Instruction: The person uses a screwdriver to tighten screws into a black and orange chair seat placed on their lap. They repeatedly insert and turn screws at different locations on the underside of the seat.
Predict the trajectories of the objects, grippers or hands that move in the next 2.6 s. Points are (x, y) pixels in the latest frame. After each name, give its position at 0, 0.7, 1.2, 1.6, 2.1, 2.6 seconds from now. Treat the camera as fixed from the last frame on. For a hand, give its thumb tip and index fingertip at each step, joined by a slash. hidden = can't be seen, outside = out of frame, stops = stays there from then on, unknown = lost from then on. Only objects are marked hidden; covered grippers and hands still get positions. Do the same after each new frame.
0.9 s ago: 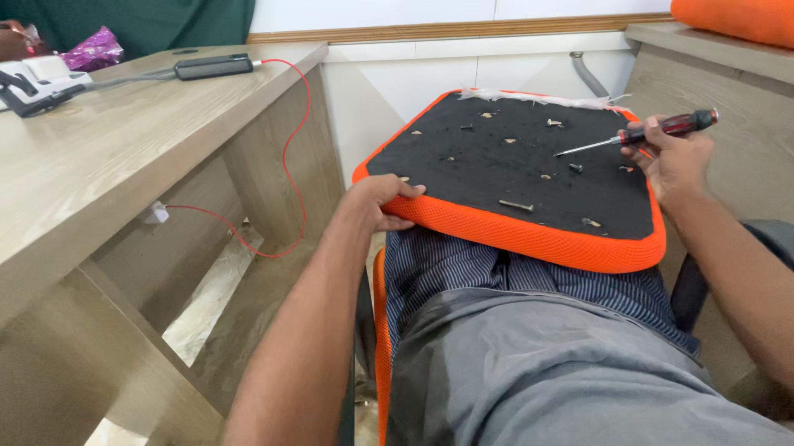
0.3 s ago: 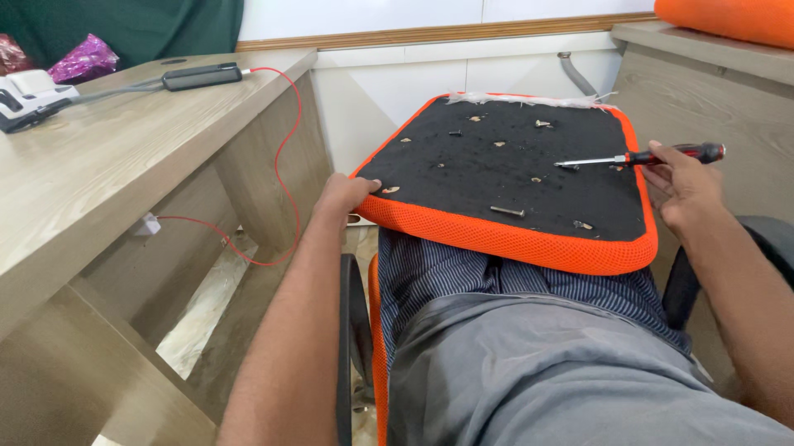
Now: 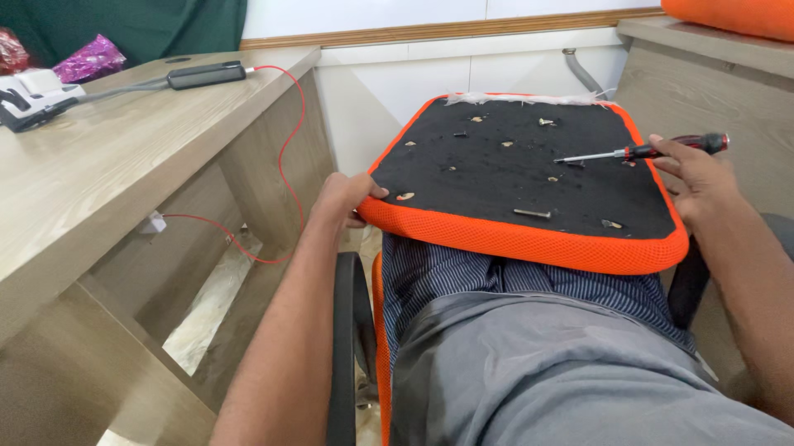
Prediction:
black and orange chair seat: (519, 176) (531, 180) (532, 184) (522, 198) stops
left hand: (379, 192)/(367, 195) (398, 225)/(369, 233) (411, 208)/(386, 216) (419, 222)/(393, 202) (589, 227)/(550, 187) (587, 206)/(565, 179)
right hand: (655, 143)/(663, 150) (662, 130)/(665, 134) (667, 131)/(668, 134) (657, 136)/(657, 140) stops

